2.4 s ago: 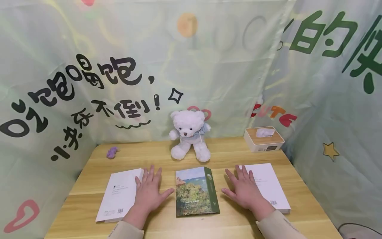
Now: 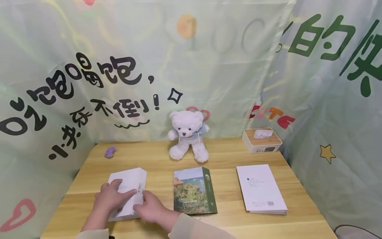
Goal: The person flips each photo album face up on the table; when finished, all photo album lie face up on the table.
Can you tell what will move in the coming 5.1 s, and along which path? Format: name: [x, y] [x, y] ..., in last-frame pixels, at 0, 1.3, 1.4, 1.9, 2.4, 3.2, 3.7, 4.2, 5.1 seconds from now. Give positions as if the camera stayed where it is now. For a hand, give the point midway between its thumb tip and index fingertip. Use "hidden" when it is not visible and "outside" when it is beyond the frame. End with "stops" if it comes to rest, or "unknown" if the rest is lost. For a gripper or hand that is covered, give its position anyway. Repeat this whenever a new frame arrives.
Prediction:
white photo album: [127, 193] [130, 191] [130, 191] [130, 190] [131, 186] [128, 184] [128, 183] [127, 182] [125, 181]
left hand: [129, 186] [133, 182] [132, 183] [129, 183] [129, 178] [126, 179] [130, 180] [130, 178] [122, 180]
right hand: [139, 201] [140, 196] [141, 197] [143, 191] [142, 188] [136, 191] [133, 192] [133, 191] [135, 198]

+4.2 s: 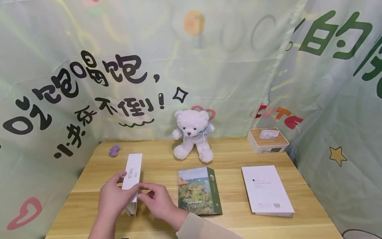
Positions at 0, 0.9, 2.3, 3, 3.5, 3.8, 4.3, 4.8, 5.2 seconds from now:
white photo album: [133, 183] [130, 181] [127, 189] [127, 191] [127, 191] [126, 191] stops
left hand: [135, 178] [127, 180] [113, 191] [113, 192] [113, 192] [111, 192] [112, 183] [157, 176] [174, 182]
right hand: [139, 192] [140, 198] [143, 209] [142, 208] [143, 207] [144, 209] [164, 195] [199, 181] [216, 184]

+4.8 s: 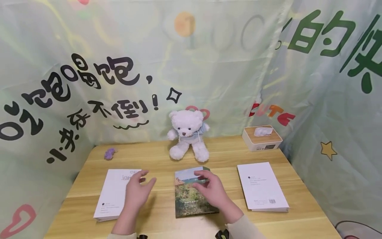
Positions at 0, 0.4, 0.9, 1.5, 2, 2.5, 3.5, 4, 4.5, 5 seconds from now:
green landscape-cover photo album: [195, 192] [195, 192] [196, 191] [196, 191] [197, 189] [199, 187] [200, 187] [199, 185] [196, 184] [194, 184]
left hand: [153, 177] [171, 182] [181, 189] [188, 196] [189, 195] [193, 195] [200, 188] [200, 183] stops
right hand: [195, 180] [212, 182] [212, 189] [212, 190] [210, 185] [212, 184] [210, 183] [210, 182] [206, 183] [204, 184]

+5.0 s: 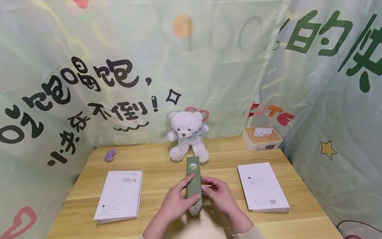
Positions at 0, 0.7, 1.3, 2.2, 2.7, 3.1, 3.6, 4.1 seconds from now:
left hand: [200, 185] [196, 184] [192, 186] [186, 188] [186, 192] [184, 193] [181, 195] [181, 193]
right hand: [204, 185] [199, 190] [200, 192] [204, 193] [203, 194] stops

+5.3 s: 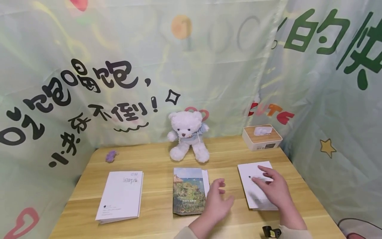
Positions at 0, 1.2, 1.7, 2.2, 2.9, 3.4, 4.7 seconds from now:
white photo album: [261, 185] [262, 185] [261, 182] [263, 181] [262, 179] [260, 179] [250, 179]
left hand: [234, 189] [261, 202] [264, 203] [264, 204] [271, 191] [269, 185] [262, 182]
right hand: [260, 173] [280, 184] [283, 178] [283, 178] [284, 177] [274, 178] [261, 187]

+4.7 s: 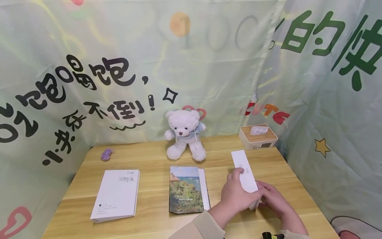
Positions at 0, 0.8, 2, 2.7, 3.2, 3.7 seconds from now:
left hand: [258, 181] [252, 181] [250, 183] [251, 190] stops
right hand: [257, 185] [261, 179] [260, 182] [261, 187] stops

